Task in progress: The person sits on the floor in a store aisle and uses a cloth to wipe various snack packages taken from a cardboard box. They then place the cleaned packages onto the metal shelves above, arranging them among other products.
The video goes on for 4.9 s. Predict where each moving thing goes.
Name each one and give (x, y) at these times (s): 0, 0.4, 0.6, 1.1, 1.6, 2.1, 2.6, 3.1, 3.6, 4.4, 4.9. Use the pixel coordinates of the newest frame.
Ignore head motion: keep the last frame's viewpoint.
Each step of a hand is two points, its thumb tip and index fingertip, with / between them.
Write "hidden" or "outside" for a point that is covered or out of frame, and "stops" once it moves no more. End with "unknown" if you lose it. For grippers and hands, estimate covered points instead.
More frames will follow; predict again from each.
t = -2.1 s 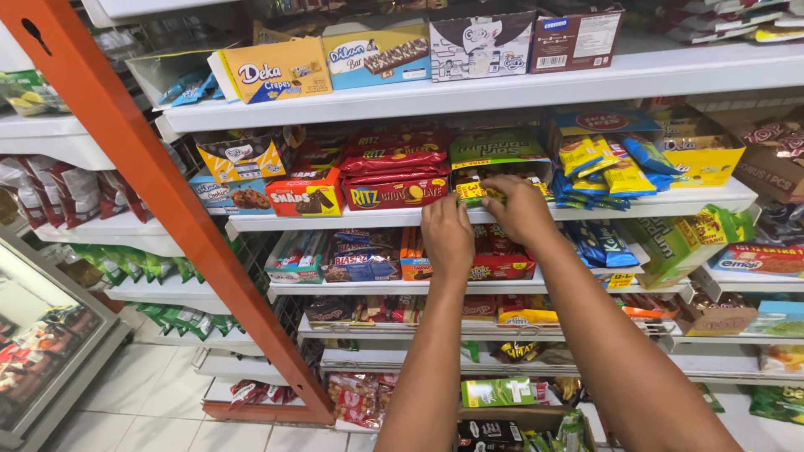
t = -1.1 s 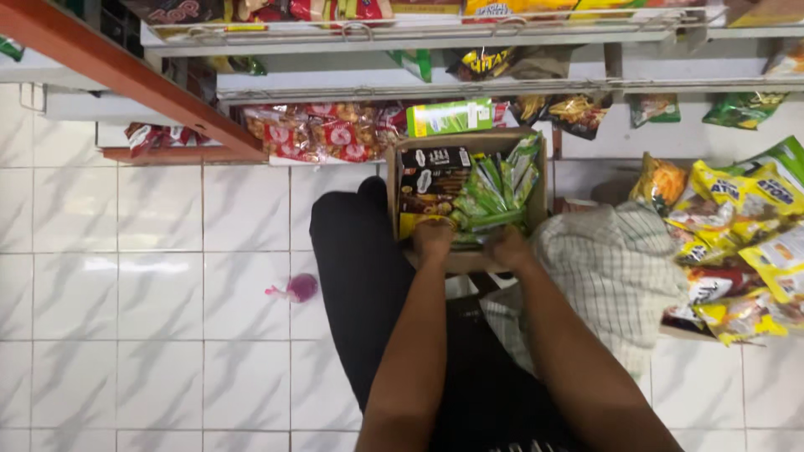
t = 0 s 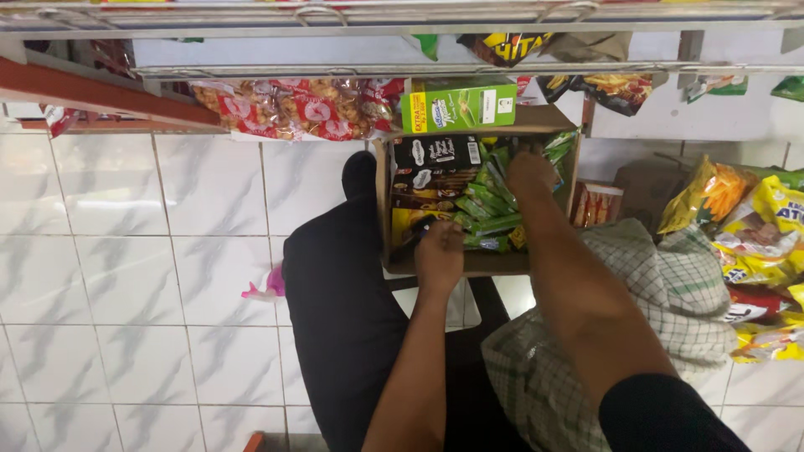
green and yellow snack packet: (553, 151) (564, 156) (586, 159) (561, 180) (479, 235) (486, 250) (484, 268) (489, 288) (540, 253) (529, 295) (511, 331)
white and green checkered cloth: (628, 314) (628, 314) (628, 314) (628, 314) (628, 314) (628, 314) (641, 349) (674, 374) (665, 408) (653, 365) (657, 367)
left hand: (457, 233)/(458, 228) (464, 228)/(465, 224) (467, 228)/(464, 225) (468, 227)/(466, 220) (485, 220)/(489, 211) (496, 241)/(497, 229) (496, 255)/(497, 235) (507, 266)/(511, 258) (525, 286)/(539, 260) (529, 303)/(550, 250) (543, 316)/(545, 253)
right hand: (517, 167)/(527, 149) (528, 175)/(530, 178) (554, 165)/(556, 168) (566, 173)/(600, 171) (490, 288)/(497, 281) (502, 349)/(526, 328) (503, 345)/(513, 328) (614, 289)/(608, 279) (551, 338)/(560, 312) (579, 278)/(565, 270) (576, 282)/(571, 267)

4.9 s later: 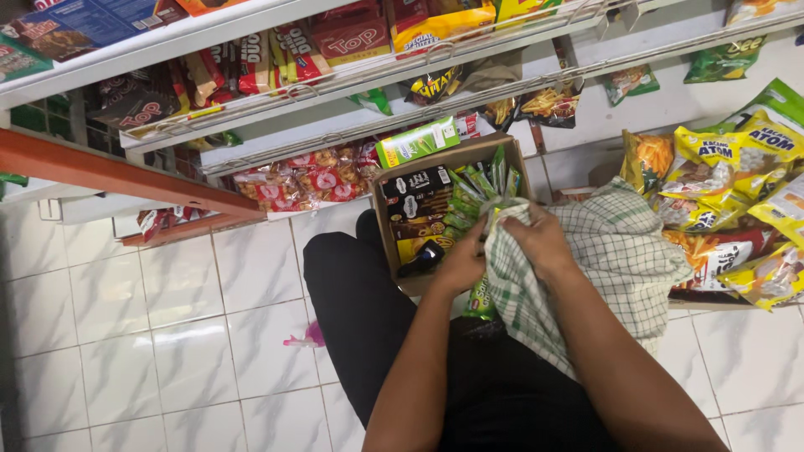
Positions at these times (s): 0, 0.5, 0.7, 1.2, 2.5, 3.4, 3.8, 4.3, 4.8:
green and yellow snack packet: (482, 279) (487, 202) (457, 208) (450, 208) (498, 259) (498, 251) (437, 220) (442, 230) (481, 253)
left hand: (501, 257)/(489, 212) (451, 218)/(452, 229) (462, 215)/(470, 207) (456, 218)/(453, 204) (501, 258)/(503, 251) (486, 248)/(491, 241) (439, 210)/(445, 192) (433, 206)/(445, 204) (480, 225)/(476, 231)
right hand: (508, 218)/(504, 211) (542, 198)/(548, 192) (511, 214)/(511, 212) (495, 226)/(492, 226) (528, 201)/(526, 196) (539, 195)/(536, 200) (495, 221)/(493, 206) (480, 233)/(482, 225) (501, 209)/(497, 206)

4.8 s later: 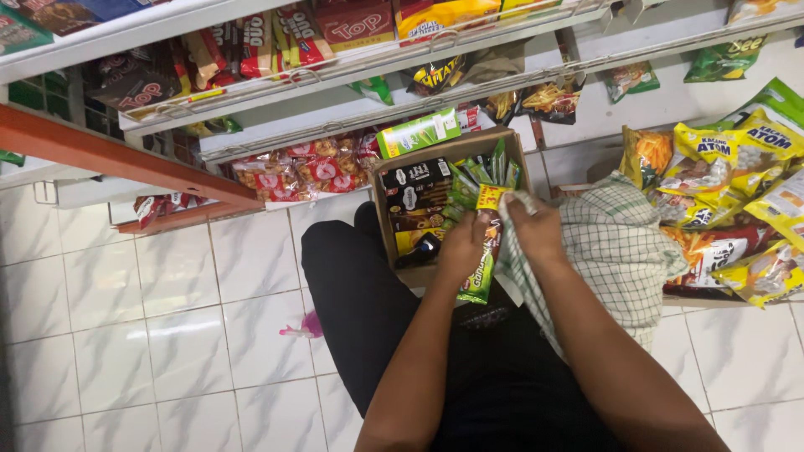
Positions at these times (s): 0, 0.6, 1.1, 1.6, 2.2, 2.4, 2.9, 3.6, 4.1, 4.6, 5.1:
green and yellow snack packet: (484, 245) (450, 223) (483, 249) (453, 227) (479, 246) (475, 224) (458, 225) (471, 241) (451, 218) (441, 218) (440, 212)
white and green checkered cloth: (599, 261) (579, 259) (601, 258) (582, 262) (588, 262) (591, 261) (583, 262) (590, 262) (583, 265) (583, 262) (596, 261)
left hand: (484, 217)/(479, 223) (436, 201)/(443, 208) (486, 219)/(485, 227) (441, 201)/(445, 202) (486, 220)/(487, 216) (474, 210)/(476, 206) (447, 202)/(452, 201) (472, 209)/(472, 219) (438, 196)/(443, 196) (423, 196)/(425, 195) (420, 196)/(423, 195)
right hand: (506, 201)/(502, 198) (460, 262)/(460, 256) (513, 199)/(509, 201) (458, 270)/(459, 265) (509, 202)/(502, 205) (489, 221)/(486, 220) (464, 255)/(467, 258) (510, 207)/(506, 200) (459, 264)/(459, 258) (464, 268)/(467, 265) (531, 191)/(520, 200)

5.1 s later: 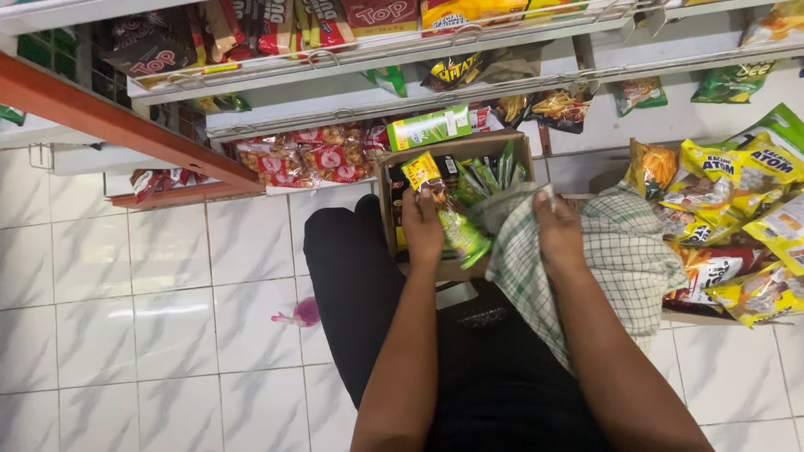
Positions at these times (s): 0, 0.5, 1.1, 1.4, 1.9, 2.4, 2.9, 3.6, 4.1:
green and yellow snack packet: (446, 210) (487, 243) (452, 220) (433, 215) (489, 267) (431, 198) (430, 227) (438, 226) (487, 142)
white and green checkered cloth: (597, 267) (595, 268) (587, 268) (587, 267) (586, 253) (570, 256) (592, 270) (601, 265) (600, 238)
left hand: (427, 192)/(430, 191) (492, 217)/(494, 211) (439, 193)/(444, 192) (410, 191)/(422, 190) (486, 213)/(497, 203) (422, 195)/(444, 186) (418, 189)/(423, 190) (401, 183)/(438, 175) (479, 112)/(493, 91)
right hand: (538, 195)/(525, 203) (514, 205)/(511, 195) (463, 252)/(463, 248) (471, 268)/(474, 270) (494, 209)/(499, 191) (446, 268)/(447, 236) (517, 221)/(501, 220) (476, 266)/(474, 258) (513, 188)/(498, 174)

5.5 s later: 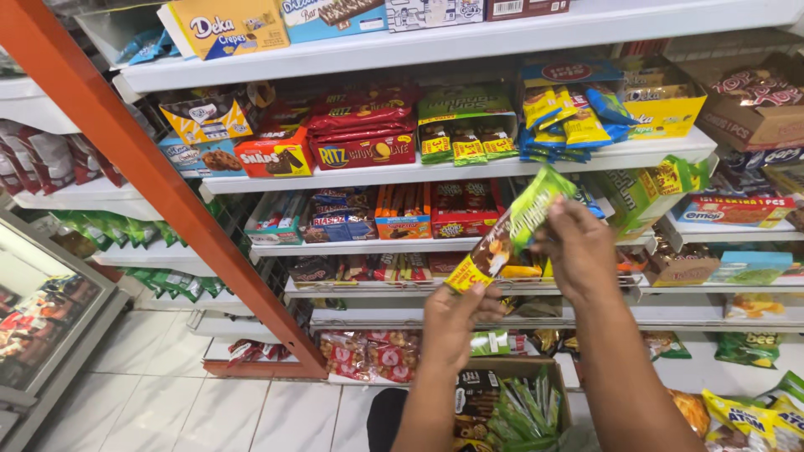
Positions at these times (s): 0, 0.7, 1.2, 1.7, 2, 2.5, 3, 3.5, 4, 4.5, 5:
green and yellow snack packet: (509, 231) (477, 149) (476, 142) (473, 147) hidden hidden hidden hidden hidden hidden hidden
green and yellow snack packet: hidden hidden hidden hidden hidden hidden hidden hidden (525, 394) (523, 389) (515, 376)
left hand: (480, 285)/(485, 278) (479, 209)/(474, 197) (464, 185)/(452, 167) (469, 211)/(457, 190) (460, 321)/(459, 315) (439, 382)/(441, 381) (438, 392)/(440, 394) (441, 394)/(443, 396) (445, 400)/(449, 402) (449, 395)/(452, 402) (457, 393)/(457, 391)
right hand: (550, 211)/(547, 204) (489, 142)/(500, 127) (489, 154)/(492, 137) (500, 174)/(504, 153) (494, 317)/(493, 318) (477, 392)/(475, 389) outside (484, 396)/(485, 389) (477, 409)/(481, 404) (514, 386)/(526, 394) (511, 376)/(517, 389)

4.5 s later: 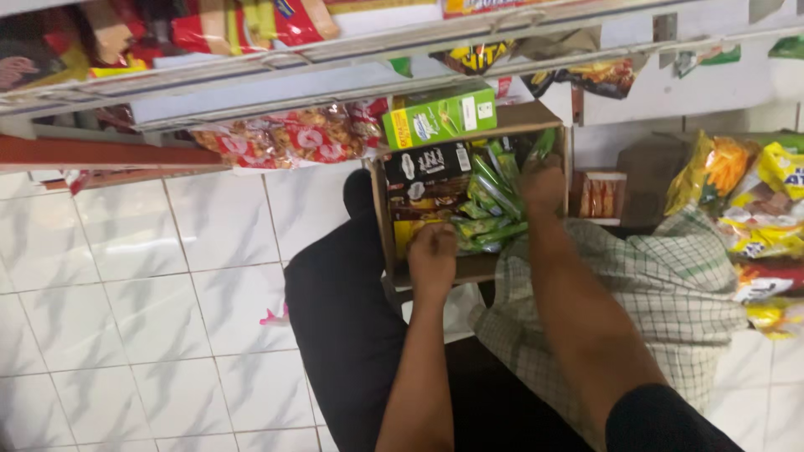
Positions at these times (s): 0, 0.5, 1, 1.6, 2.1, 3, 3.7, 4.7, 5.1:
green and yellow snack packet: (541, 151) (541, 157) (460, 247) (494, 265) (502, 283) (506, 340) (503, 286) (506, 291) (508, 283)
white and green checkered cloth: (622, 308) (622, 308) (634, 317) (642, 320) (654, 349) (645, 345) (644, 339) (642, 327) (648, 336)
left hand: (448, 229)/(452, 232) (460, 223)/(458, 215) (464, 234)/(463, 241) (489, 248)/(501, 234) (511, 266)/(531, 263) (531, 298)/(533, 288) (523, 286)/(527, 279) (527, 292)/(531, 280) (527, 284)/(528, 275)
right hand: (532, 158)/(547, 163) (539, 171)/(545, 182) (485, 300)/(500, 285) (566, 253)/(548, 244) (534, 280)/(526, 267) (535, 268)/(531, 261) (560, 254)/(548, 247) (558, 247)/(544, 246) (561, 254)/(552, 247)

